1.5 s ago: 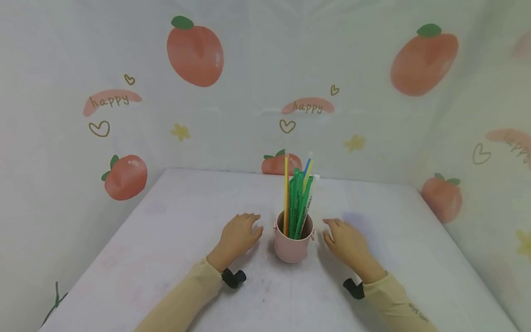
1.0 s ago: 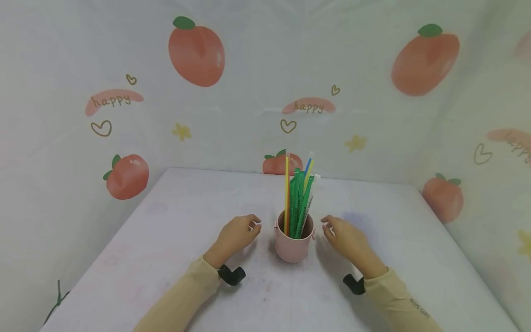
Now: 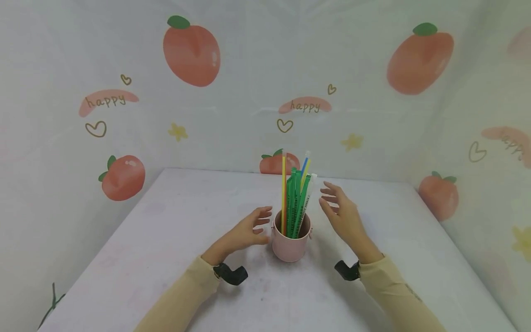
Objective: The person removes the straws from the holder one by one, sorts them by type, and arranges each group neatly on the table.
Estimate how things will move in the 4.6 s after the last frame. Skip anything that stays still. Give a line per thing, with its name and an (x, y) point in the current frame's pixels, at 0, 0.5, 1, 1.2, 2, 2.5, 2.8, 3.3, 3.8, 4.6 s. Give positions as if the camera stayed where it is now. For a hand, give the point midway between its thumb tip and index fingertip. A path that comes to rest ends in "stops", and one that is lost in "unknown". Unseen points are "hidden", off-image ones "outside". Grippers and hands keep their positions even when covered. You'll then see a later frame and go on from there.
white paper-wrapped straw: (305, 206) (305, 206) (305, 206) (305, 206) (306, 205) (306, 205) (309, 203) (328, 181) (344, 170) (328, 208)
left hand: (270, 224) (275, 231) (279, 239) stops
right hand: (320, 191) (314, 191) (308, 196) (306, 197) (303, 204) (304, 204) (308, 201) (330, 173) (351, 157) (330, 189)

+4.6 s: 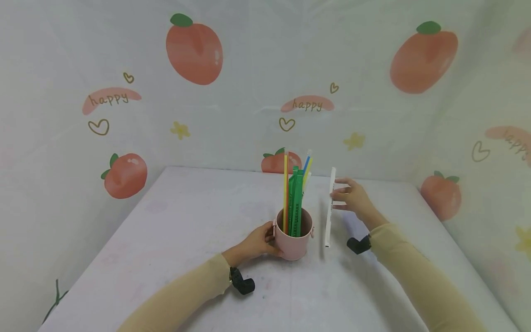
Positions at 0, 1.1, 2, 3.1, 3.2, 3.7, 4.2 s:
white paper-wrapped straw: (330, 207) (318, 230) stops
right hand: (332, 189) (317, 216) (317, 216) (315, 174) (312, 177) (303, 190) (301, 196)

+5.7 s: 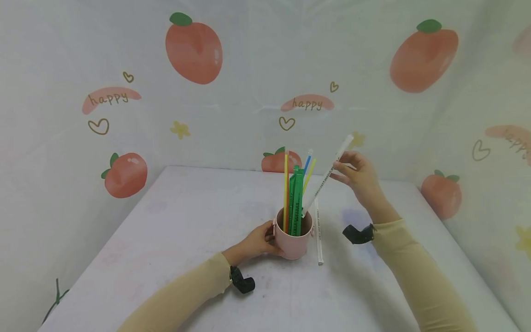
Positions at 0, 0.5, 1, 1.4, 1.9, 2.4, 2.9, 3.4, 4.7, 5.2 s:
white paper-wrapped straw: (327, 176) (345, 164) (343, 188) (336, 209) (329, 225) (326, 231) stops
right hand: (335, 162) (356, 148) (350, 166) (339, 187) (328, 202) (324, 210) (322, 212) (322, 213) (324, 209) (324, 183)

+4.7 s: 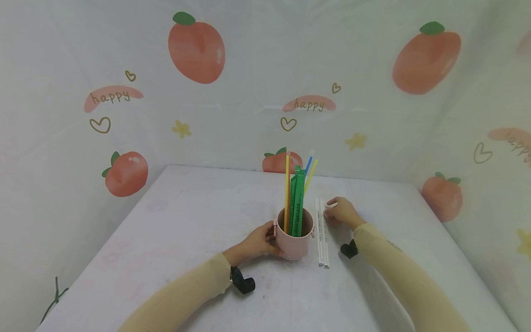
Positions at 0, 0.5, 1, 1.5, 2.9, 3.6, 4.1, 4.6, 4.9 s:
green wrapped straw: (300, 205) (300, 205) (300, 205) (300, 205) (308, 201) (326, 183) (337, 176) (347, 178) (347, 188)
right hand: (325, 210) (325, 184) (316, 182) (306, 200) (306, 204) (328, 178) (340, 172) (350, 171) (350, 176)

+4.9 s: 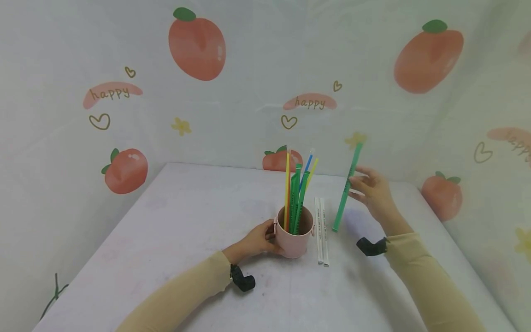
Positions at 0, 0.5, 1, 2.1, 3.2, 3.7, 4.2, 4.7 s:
green wrapped straw: (348, 186) (340, 210) (336, 226) (331, 232) stops
right hand: (350, 175) (343, 191) (334, 209) (330, 216) (330, 217) (331, 218) (332, 215) (328, 189)

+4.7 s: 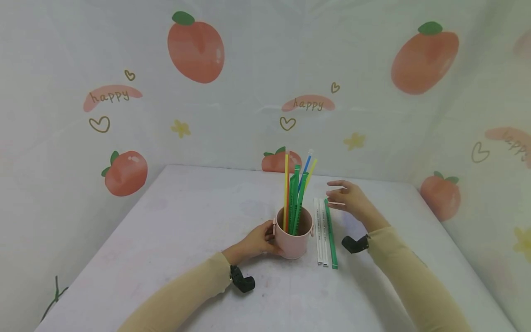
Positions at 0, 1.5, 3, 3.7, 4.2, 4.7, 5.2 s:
green wrapped straw: (300, 204) (299, 204) (308, 196) (324, 184) (341, 177) (344, 191) (345, 207)
right hand: (326, 190) (299, 204) (308, 197) (327, 168) (346, 157) (350, 171) (346, 189)

